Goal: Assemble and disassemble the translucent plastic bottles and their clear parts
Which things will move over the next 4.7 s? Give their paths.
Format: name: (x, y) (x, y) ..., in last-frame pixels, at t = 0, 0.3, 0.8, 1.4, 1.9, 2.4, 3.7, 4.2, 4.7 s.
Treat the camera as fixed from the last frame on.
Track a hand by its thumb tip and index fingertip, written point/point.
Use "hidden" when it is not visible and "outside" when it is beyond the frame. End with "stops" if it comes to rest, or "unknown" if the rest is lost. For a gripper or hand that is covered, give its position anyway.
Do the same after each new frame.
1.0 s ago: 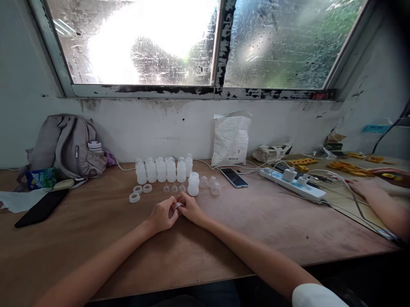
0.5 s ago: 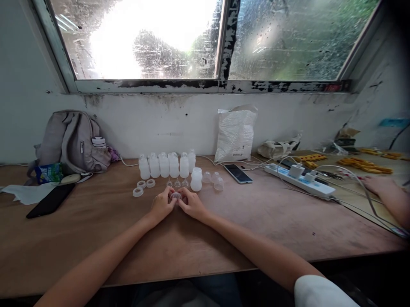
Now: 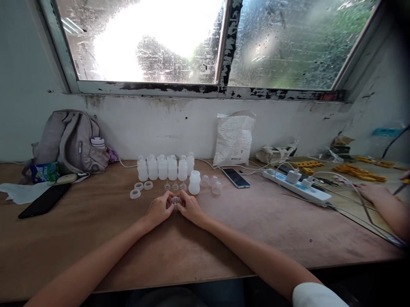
translucent plastic bottle: (195, 182) (195, 182) (195, 182) (195, 182) (196, 184) (196, 195) (198, 196) (200, 192) (192, 193)
translucent screw ring: (176, 201) (174, 201) (170, 202) (202, 156) (195, 171) (198, 179) (200, 181) (196, 176) (195, 180)
clear bottle nipple: (176, 201) (174, 200) (171, 197) (205, 154) (196, 167) (199, 175) (201, 176) hidden hidden
left hand: (173, 204)/(175, 200) (172, 202)/(173, 199) (170, 200)/(169, 194) (180, 198)/(179, 191) (203, 183)/(197, 176) (205, 190)/(202, 184) (208, 191)/(205, 185) (204, 186)/(204, 182) (196, 184)/(201, 187)
right hand: (179, 204)/(176, 199) (177, 206)/(174, 199) (178, 197)/(173, 191) (205, 155)/(203, 156) (196, 171)/(195, 170) (203, 174)/(198, 174) (198, 176)/(199, 177) (192, 173)/(199, 175) (187, 175)/(187, 177)

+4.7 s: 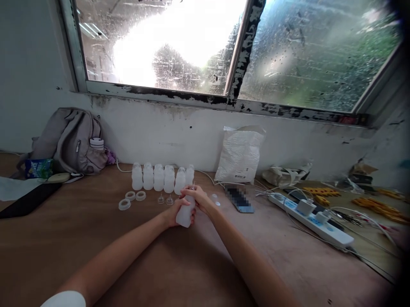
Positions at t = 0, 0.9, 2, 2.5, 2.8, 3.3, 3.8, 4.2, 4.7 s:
translucent plastic bottle: (185, 213) hidden (184, 209) (186, 211) (187, 211) (188, 212) (193, 213) stops
translucent screw ring: (190, 198) (189, 192) (183, 194) (186, 194) (187, 195) (191, 195) (196, 203) stops
clear bottle nipple: hidden hidden (183, 188) (186, 189) (187, 188) (192, 189) hidden hidden hidden
clear dome cap: hidden hidden hidden (196, 173) (188, 185) (193, 188) (198, 198) (198, 201) (196, 201)
right hand: (182, 191)/(182, 192) (185, 186)/(186, 177) (191, 191)/(193, 188) (194, 175)/(195, 168) (186, 185)/(183, 179) (193, 173)/(190, 185) (190, 190)/(191, 200) (193, 195)/(192, 201) (192, 194)/(190, 200)

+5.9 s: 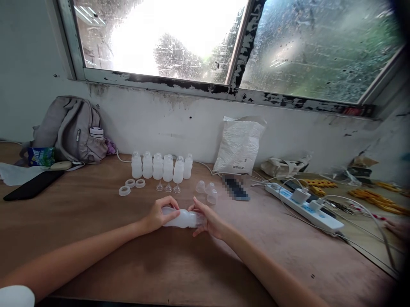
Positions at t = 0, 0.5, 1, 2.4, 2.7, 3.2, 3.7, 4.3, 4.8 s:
translucent plastic bottle: (176, 218) (175, 214) (175, 219) (174, 237) (175, 236) (171, 209) (171, 150) (178, 158) (179, 160)
translucent screw ring: (192, 219) (190, 216) (191, 221) (193, 244) (194, 242) (187, 208) (187, 147) (179, 150) (180, 155)
clear bottle nipple: (199, 220) hidden hidden hidden hidden (192, 207) (190, 144) hidden hidden
clear dome cap: (201, 220) (197, 217) (197, 222) (202, 247) (203, 245) (195, 208) (195, 146) (180, 146) (180, 151)
left hand: (180, 212)/(178, 212) (175, 203)/(175, 207) (173, 206)/(172, 213) (171, 224)/(175, 227) (172, 226)/(175, 229) (169, 197)/(171, 204) (154, 156)/(154, 149) (143, 195)/(149, 196) (135, 192)/(141, 193)
right hand: (195, 197)/(189, 213) (194, 200)/(190, 213) (197, 208)/(191, 219) (196, 223)/(195, 237) (194, 218)/(196, 234) (194, 202)/(191, 205) (191, 145)/(191, 141) (176, 150)/(178, 147) (175, 156)/(177, 151)

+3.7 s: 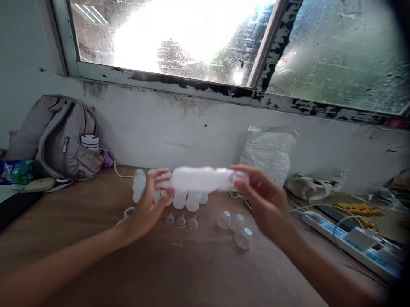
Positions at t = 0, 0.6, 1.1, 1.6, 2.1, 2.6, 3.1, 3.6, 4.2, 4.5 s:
translucent screw ring: (221, 179) (193, 168) (194, 174) stops
clear dome cap: (236, 180) (194, 163) (195, 169) stops
translucent screw ring: (122, 224) (122, 224) (123, 224) (125, 228) (172, 244) (188, 254) (188, 248) (176, 239) (185, 244) (187, 244)
clear bottle nipple: (193, 223) (193, 223) (193, 223) (193, 223) (193, 222) (198, 250) hidden hidden hidden (187, 242)
left hand: (170, 192)/(168, 177) (149, 246)/(158, 247) (136, 240)/(145, 240) (125, 234)/(130, 228) (170, 254)/(178, 254) (182, 249)/(194, 251) (184, 253)/(193, 251) (175, 248)/(179, 248) (184, 257)/(187, 249) (185, 257)/(190, 232)
right hand: (237, 182)/(231, 171) (190, 169)/(192, 163) (190, 177)/(191, 169) (204, 177)/(200, 174) (200, 238)/(191, 223) (211, 270)/(196, 255) (207, 287)/(187, 264) (189, 276)/(175, 250) (199, 280)/(181, 263) (205, 266)/(196, 260)

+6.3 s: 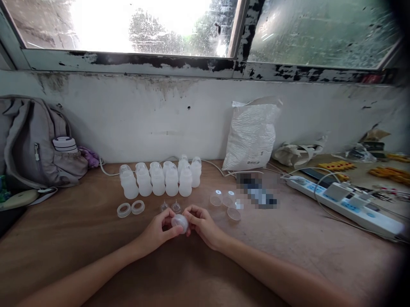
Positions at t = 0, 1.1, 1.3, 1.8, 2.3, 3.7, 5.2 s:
translucent screw ring: (179, 223) (178, 228) (179, 230) (177, 231) (173, 236) (177, 221) (172, 235)
clear bottle nipple: (180, 223) (178, 229) (179, 230) (177, 232) (174, 236) (180, 219) (172, 231)
left hand: (182, 226)/(180, 224) (176, 228)/(176, 225) (177, 226)/(177, 228) (174, 232)/(174, 228) (173, 231)/(169, 231) (176, 221)/(179, 212) (170, 244)/(180, 225)
right hand: (186, 212)/(187, 217) (182, 229)/(178, 225) (181, 227)/(180, 228) (183, 235)/(178, 231) (180, 238)/(173, 235) (182, 222)/(183, 218) (166, 169)/(168, 159)

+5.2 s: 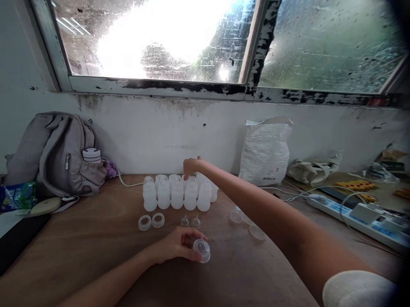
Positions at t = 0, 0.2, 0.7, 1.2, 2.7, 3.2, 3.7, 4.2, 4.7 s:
translucent screw ring: (201, 252) (202, 250) (202, 252) (201, 243) (213, 246) (213, 244) (214, 249) (215, 255) (215, 266)
clear bottle nipple: (201, 246) (202, 245) (202, 245) (201, 237) (212, 243) (213, 238) (213, 244) (215, 249) (213, 261)
translucent plastic bottle: (187, 180) (188, 179) (188, 180) (200, 161) (211, 259) (212, 258) (214, 262) (214, 268) (213, 274)
left hand: (202, 261)/(208, 242) (202, 258)/(207, 242) (203, 259)/(207, 242) (202, 243)/(207, 237) (215, 258)/(211, 230) (207, 248)/(204, 224) (207, 253)/(204, 231) (207, 252)/(206, 232) outside/(217, 250)
right hand: (185, 182)/(186, 172) (186, 178)/(185, 172) (185, 183)/(188, 174) (207, 152)/(204, 145) (206, 280)/(200, 251) (206, 281)/(199, 251) (208, 287)/(197, 252) (208, 294)/(198, 261) (203, 302)/(202, 269)

